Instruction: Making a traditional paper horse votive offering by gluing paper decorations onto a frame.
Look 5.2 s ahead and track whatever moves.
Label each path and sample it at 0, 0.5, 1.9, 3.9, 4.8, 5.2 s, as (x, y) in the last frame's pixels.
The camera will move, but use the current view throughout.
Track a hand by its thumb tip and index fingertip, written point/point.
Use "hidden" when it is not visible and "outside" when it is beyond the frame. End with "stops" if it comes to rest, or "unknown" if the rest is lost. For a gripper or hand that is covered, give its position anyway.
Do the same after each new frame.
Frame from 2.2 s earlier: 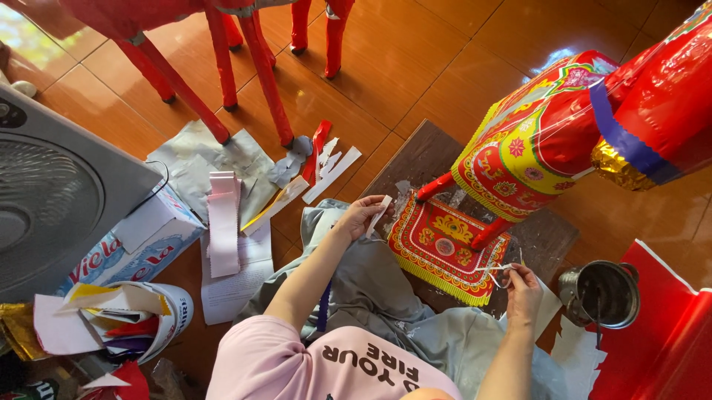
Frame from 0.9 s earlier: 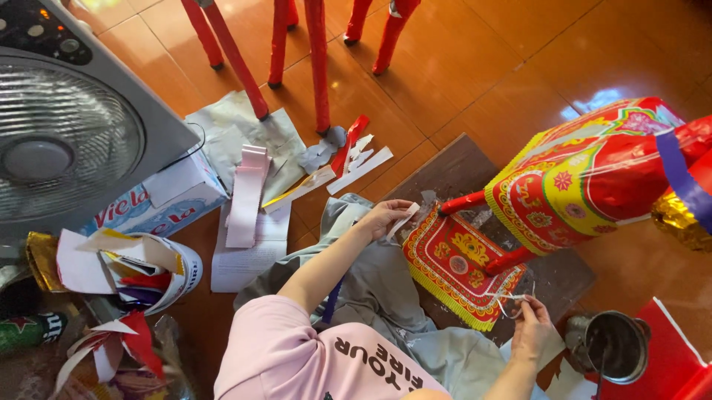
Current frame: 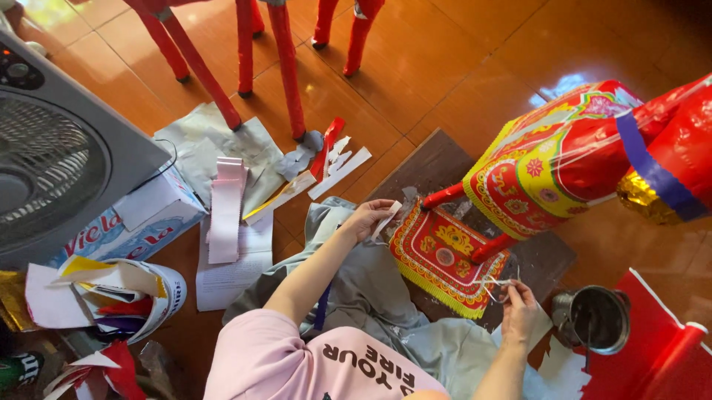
fringed white paper strip: (386, 219) (409, 189) (512, 154) hidden (555, 189) (555, 189)
thin white paper strip: (495, 283) (514, 259) (533, 196) hidden (572, 229) (572, 229)
blue paper strip: (322, 308) hidden hidden hidden (372, 153) (344, 175)
left hand: (391, 210)/(397, 203) (411, 177)/(420, 165) (515, 124)/(537, 96) (421, 168)/(414, 168) (344, 167)/(344, 164) (345, 169)/(341, 160)
right hand: (513, 284)/(513, 279) (539, 272)/(543, 267) (596, 149)/(602, 143) (546, 264)/(546, 269) (499, 314)/(500, 306) (492, 310)/(495, 303)

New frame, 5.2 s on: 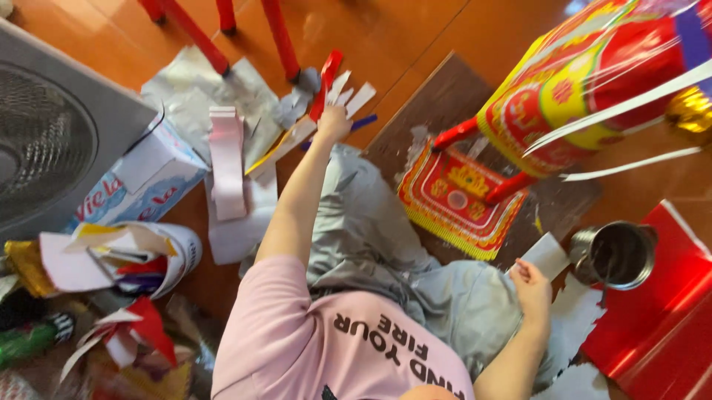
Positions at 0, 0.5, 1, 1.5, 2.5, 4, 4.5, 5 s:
blue paper strip: (347, 130) (333, 140) stops
white feathered paper cutout: (338, 88) (331, 74) (323, 65) (413, 210) (402, 242) (514, 243) (663, 99) (687, 65)
left hand: (351, 121)/(345, 112) (339, 112)/(338, 106) (343, 100)/(337, 95) (418, 214)/(424, 207) (420, 215)/(424, 209) (489, 211)/(502, 191) (558, 175)/(567, 79) (669, 64)/outside
right hand: (517, 267)/(520, 259) (550, 291)/(548, 292) (542, 292)/(545, 291) (435, 220)/(439, 206) (435, 225)/(438, 213) (540, 199)/(549, 197) outside outside

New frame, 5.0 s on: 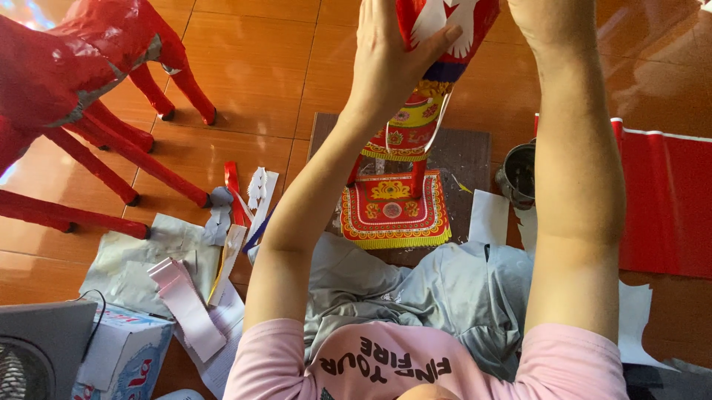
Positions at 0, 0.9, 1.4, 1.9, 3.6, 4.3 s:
white feathered paper cutout: (447, 22) (453, 33) (454, 31) (431, 33) hidden hidden
left hand: (452, 30)/outside outside (423, 46)/outside (401, 88)/(407, 49) (440, 346)/(452, 349) (440, 343)/(450, 348)

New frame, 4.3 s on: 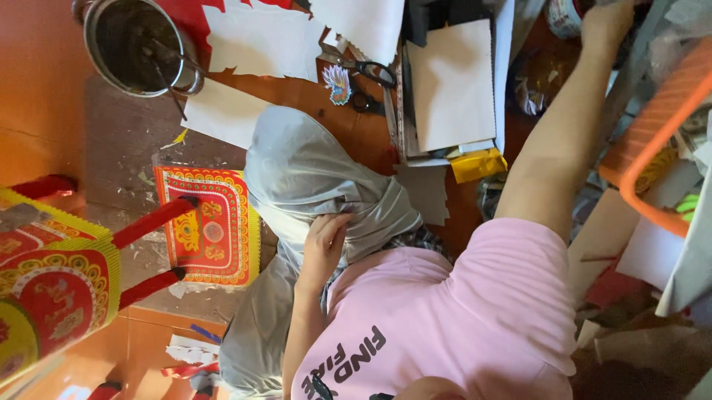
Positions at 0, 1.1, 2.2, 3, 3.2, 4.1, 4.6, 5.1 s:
round red tin with small supplies: hidden hidden hidden outside outside (277, 29) (280, 31) (291, 22)
left hand: (345, 227)/(349, 216) (339, 228)/(343, 217) (338, 230)/(345, 219) (336, 229)/(342, 217) (335, 231)/(338, 217) stops

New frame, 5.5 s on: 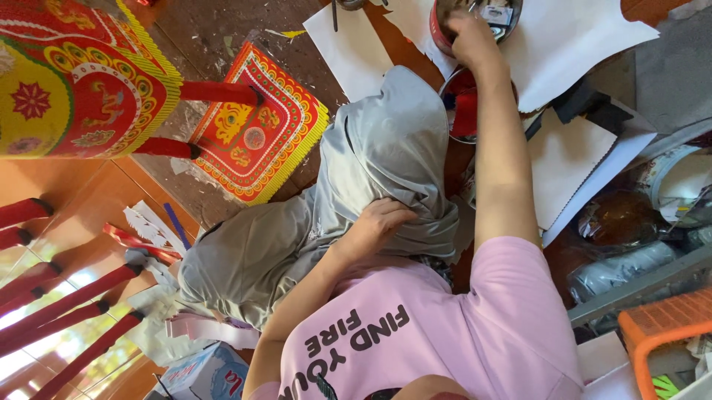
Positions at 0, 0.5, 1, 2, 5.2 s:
round red tin with small supplies: (476, 19) (471, 28) (477, 37) hidden (483, 7)
left hand: (399, 227)/(414, 217) (398, 230)/(414, 218) (406, 223)/(421, 218) (411, 220)/(428, 216) (454, 176)/(457, 120)
right hand: (466, 30)/(448, 15) (458, 46)/(443, 39) (471, 49)/(471, 36) (581, 231)/(583, 228) (520, 127)/(501, 103)

